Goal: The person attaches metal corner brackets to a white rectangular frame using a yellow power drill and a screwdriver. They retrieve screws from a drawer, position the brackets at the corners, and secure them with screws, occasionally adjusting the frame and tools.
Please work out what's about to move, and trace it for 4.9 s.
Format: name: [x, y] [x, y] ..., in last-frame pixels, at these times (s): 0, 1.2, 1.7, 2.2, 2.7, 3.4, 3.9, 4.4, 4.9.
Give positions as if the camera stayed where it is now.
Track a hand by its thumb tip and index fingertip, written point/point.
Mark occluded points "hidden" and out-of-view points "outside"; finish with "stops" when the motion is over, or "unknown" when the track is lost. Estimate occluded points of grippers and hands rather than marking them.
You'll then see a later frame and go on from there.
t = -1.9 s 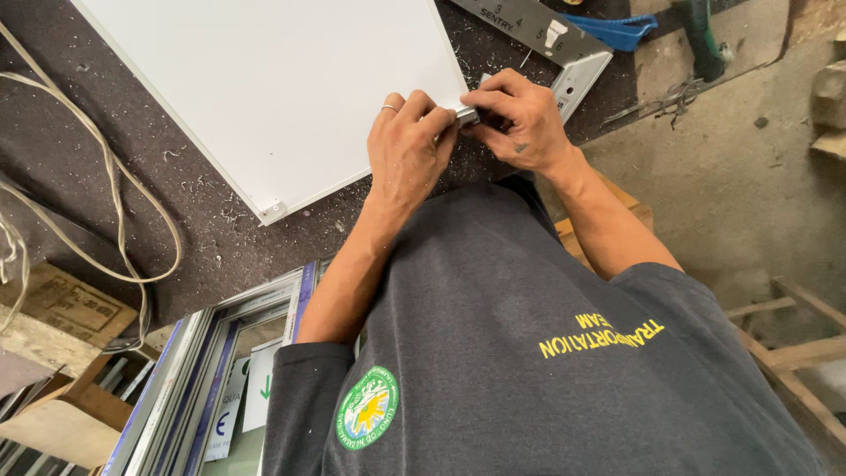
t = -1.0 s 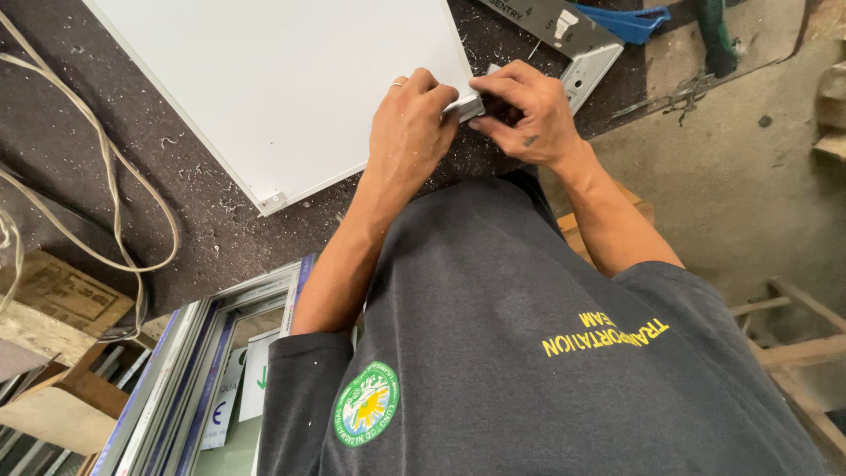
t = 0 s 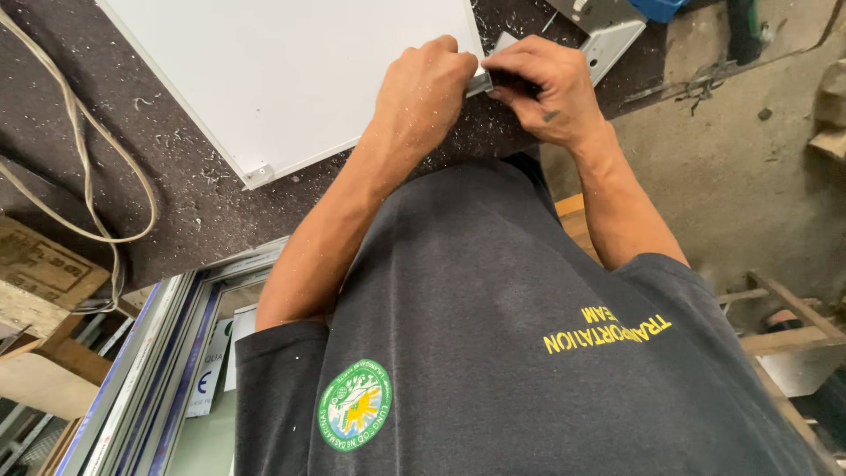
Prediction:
right hand: [494, 91]/[489, 62] [492, 91]/[492, 69] [493, 95]/[498, 63] [491, 92]/[494, 61] [498, 96]/[518, 39] [494, 87]/[523, 54] [496, 87]/[524, 55] [561, 95]/[584, 67] [611, 73]/[625, 49]

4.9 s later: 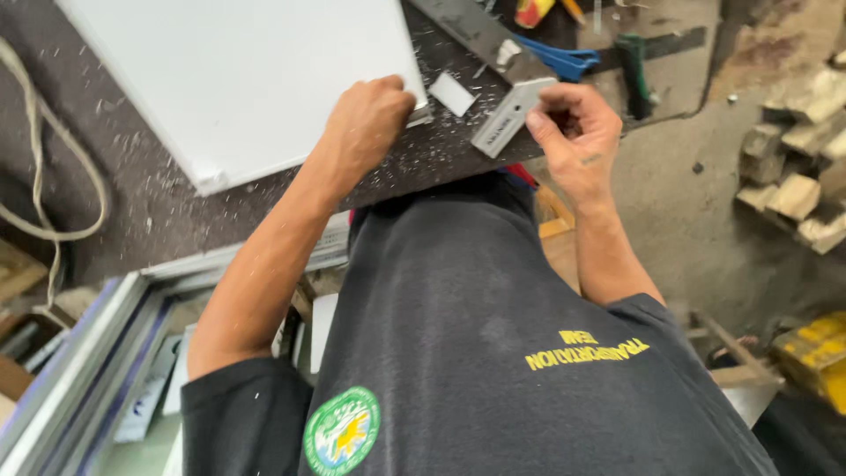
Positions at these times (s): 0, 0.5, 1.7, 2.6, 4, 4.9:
small metal corner bracket: [419, 115] [418, 106] [419, 94] [414, 111] [423, 107] [424, 108]
left hand: [396, 107]/[401, 114] [398, 104]/[408, 104] [425, 94]/[414, 74] [402, 117]/[398, 108] stops
right hand: [521, 118]/[530, 100] [431, 109]/[418, 100] [421, 98]/[415, 94] [426, 119]/[429, 83] [456, 163]/[473, 134] [434, 114]/[438, 94]

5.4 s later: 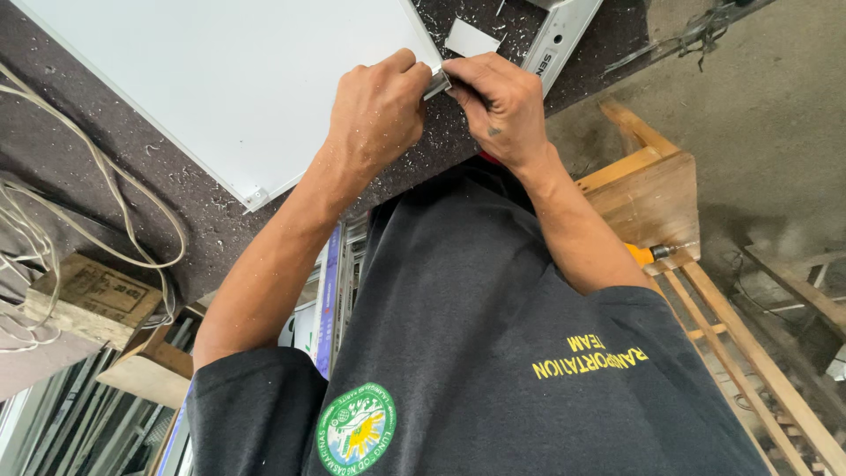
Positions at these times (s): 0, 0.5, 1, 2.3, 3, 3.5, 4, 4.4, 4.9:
small metal corner bracket: [438, 83] [437, 84] [437, 83] [436, 83] [437, 82] [438, 84] [437, 83] [436, 79] [265, 157]
left hand: [411, 94]/[415, 87] [411, 96]/[415, 85] [413, 95]/[416, 85] [411, 90]/[416, 82] [411, 94]/[413, 85] [415, 93]/[412, 88] [414, 89]/[411, 86] [413, 85]/[410, 84] [284, 171]/[277, 172]
right hand: [448, 85]/[446, 64] [451, 85]/[444, 62] [452, 84]/[442, 60] [455, 85]/[446, 62] [453, 84]/[460, 26] [454, 86]/[473, 40] [450, 82]/[471, 46] [504, 139]/[529, 108] [484, 149]/[491, 130]

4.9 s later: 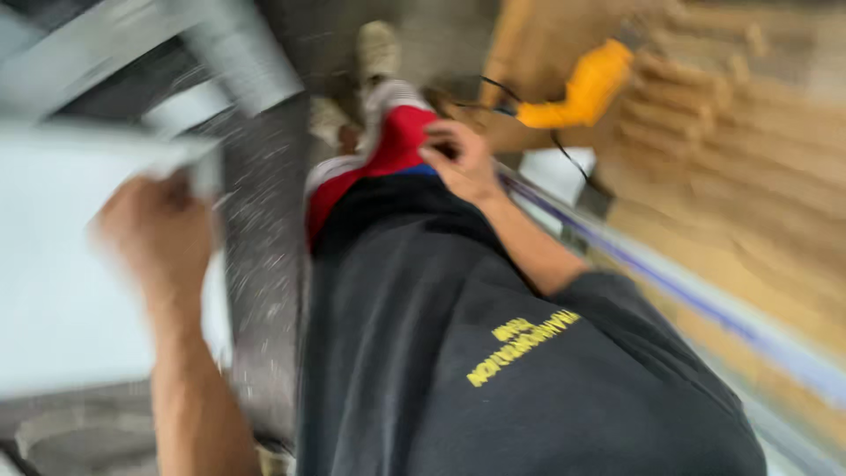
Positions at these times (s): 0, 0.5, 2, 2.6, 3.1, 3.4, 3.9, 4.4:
small metal corner bracket: [182, 182] [240, 182] [353, 63] hidden hidden hidden hidden hidden
yellow power drill: [595, 82] [595, 82] [716, 107] [446, 60] [495, 43] [515, 23] [464, 49] [475, 51]
left hand: [205, 194]/[198, 196] [237, 199]/[228, 211] [330, 72]/[330, 70] [336, 68]/[338, 65] [339, 65]/[342, 60] stops
right hand: [432, 152]/[437, 132] [621, 178]/[599, 163] outside [715, 157]/[662, 77] [778, 151]/[747, 94] [803, 135]/[781, 78] [738, 159]/[704, 103] [749, 154]/[710, 101]

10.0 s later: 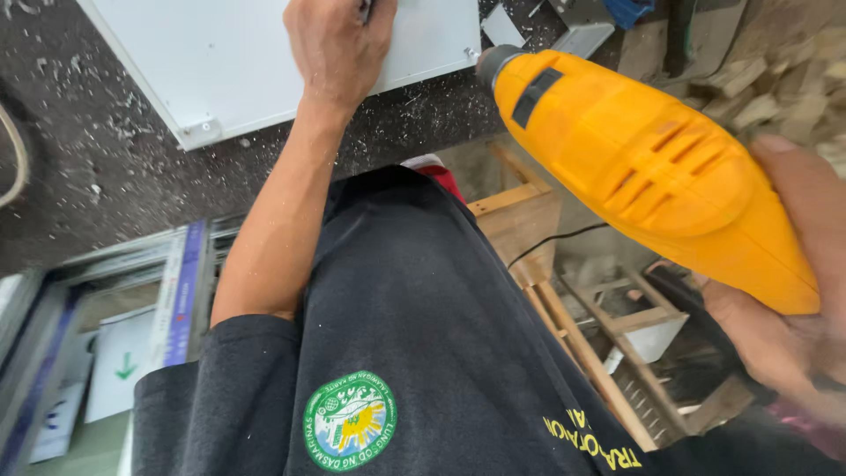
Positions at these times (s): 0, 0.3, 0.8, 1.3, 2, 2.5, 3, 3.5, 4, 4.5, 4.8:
small metal corner bracket: [364, 11] [364, 13] [473, 107] [479, 180] [512, 195] [360, 43] [344, 26] [338, 50] [338, 50] hidden hidden
yellow power drill: [641, 165] [694, 186] [675, 299] [547, 282] [506, 270] [501, 264] stops
left hand: outside outside [466, 103]/[468, 100] [489, 200]/[493, 189] [529, 212]/[535, 206] [368, 61]/[369, 58] [330, 48]/[331, 13] [472, 72]/[485, 44] [742, 68]/[756, 48] outside outside
right hand: [720, 261]/[725, 184] [703, 264]/[713, 188] [637, 347]/[655, 322] [548, 297]/[543, 283] [517, 275]/[494, 268] [575, 202]/[579, 196] [665, 59]/[680, 48] outside outside outside outside

